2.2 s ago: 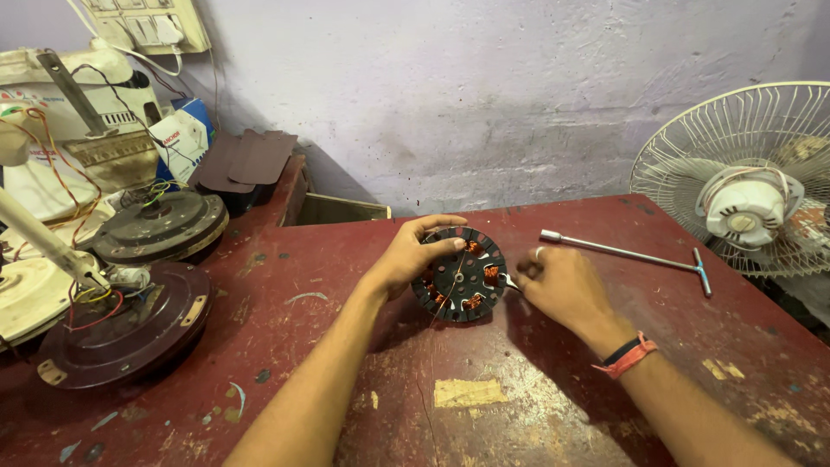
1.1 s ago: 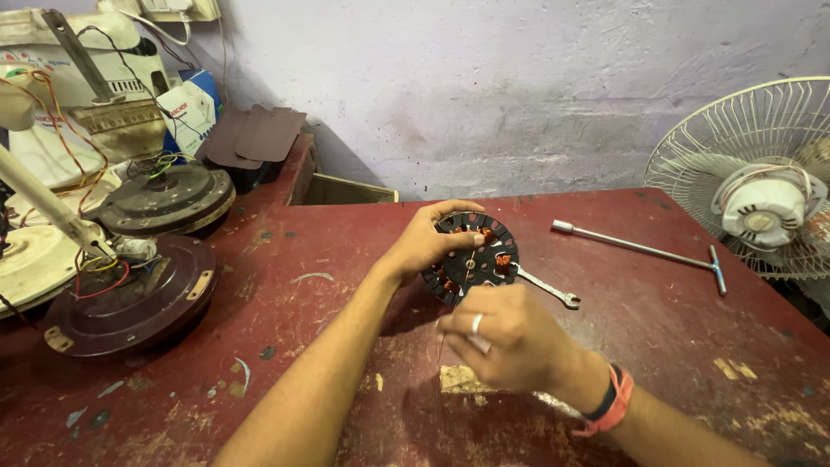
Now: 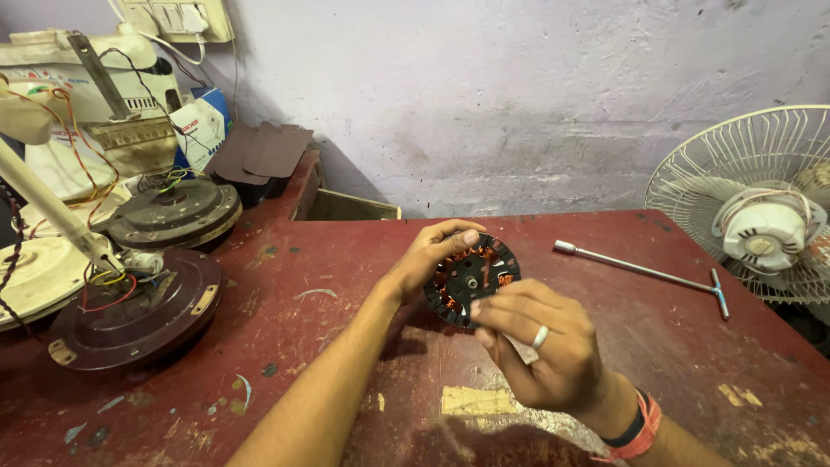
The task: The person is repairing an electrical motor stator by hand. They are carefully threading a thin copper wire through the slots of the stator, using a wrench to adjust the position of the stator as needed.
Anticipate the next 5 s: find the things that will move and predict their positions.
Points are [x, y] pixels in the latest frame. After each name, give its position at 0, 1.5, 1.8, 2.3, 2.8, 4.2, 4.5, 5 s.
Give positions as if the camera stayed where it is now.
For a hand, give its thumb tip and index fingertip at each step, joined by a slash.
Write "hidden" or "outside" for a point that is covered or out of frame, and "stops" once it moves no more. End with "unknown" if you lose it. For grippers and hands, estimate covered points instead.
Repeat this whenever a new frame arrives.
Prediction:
thin copper wire: [481, 293] [511, 386] [513, 342] [522, 335] [503, 348] [501, 346] [502, 362] [506, 369]
left hand: [475, 236]/[484, 234] [473, 243]/[485, 232] [476, 230]/[488, 230] [472, 255]/[483, 241] [483, 248]/[497, 227] [474, 247]/[477, 252] [461, 243]/[462, 255] [471, 245]/[472, 244]
right hand: [479, 326]/[478, 316] [519, 266]/[511, 246] [514, 259]/[515, 239] [530, 248]/[533, 237] [508, 258]/[512, 237] [494, 272]/[492, 256] [485, 279]/[482, 267] [480, 285]/[480, 280]

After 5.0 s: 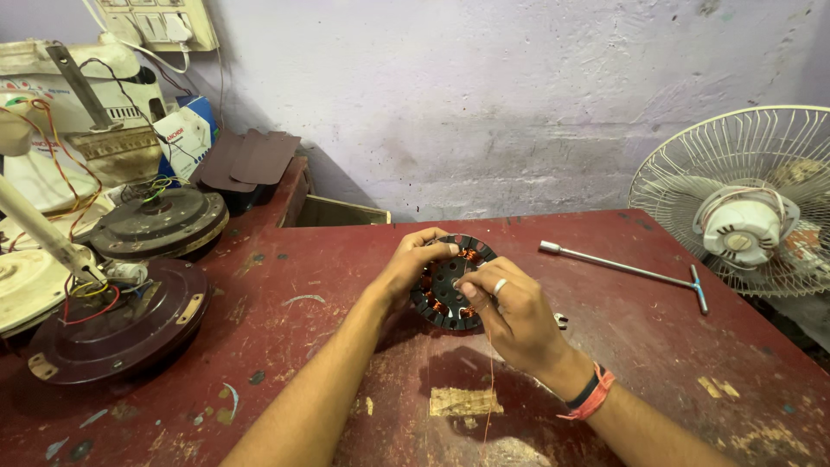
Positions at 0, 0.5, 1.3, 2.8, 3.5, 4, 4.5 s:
thin copper wire: [492, 370] [484, 368] [469, 369] hidden [451, 350] [447, 358] [436, 342]
left hand: [455, 248]/[456, 247] [454, 256]/[460, 257] [458, 254]/[463, 258] [469, 254]/[467, 242] [465, 251]/[466, 241] [467, 256]/[460, 238] [469, 259]/[460, 241]
right hand: [463, 287]/[463, 283] [457, 296]/[459, 292] [452, 309]/[454, 308] [484, 255]/[486, 238] [473, 281]/[468, 264] [472, 282]/[471, 274] [421, 378]/[421, 381]

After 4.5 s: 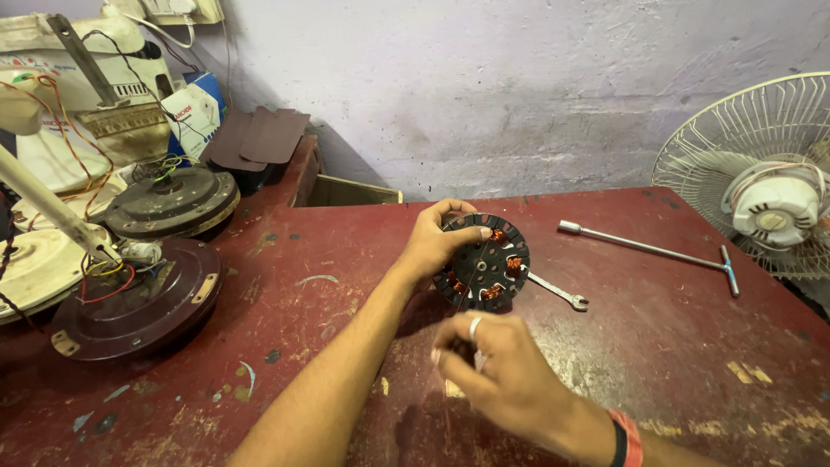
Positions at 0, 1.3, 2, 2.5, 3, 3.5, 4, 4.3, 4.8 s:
thin copper wire: [454, 318] [450, 334] stops
right hand: [438, 353]/[438, 357] [493, 256]/[482, 237] [489, 261]/[483, 250] [486, 264]/[483, 253] [486, 265]/[483, 253] [487, 264]/[482, 253] [484, 267]/[481, 256] [482, 270]/[479, 263] [480, 278]/[479, 270]

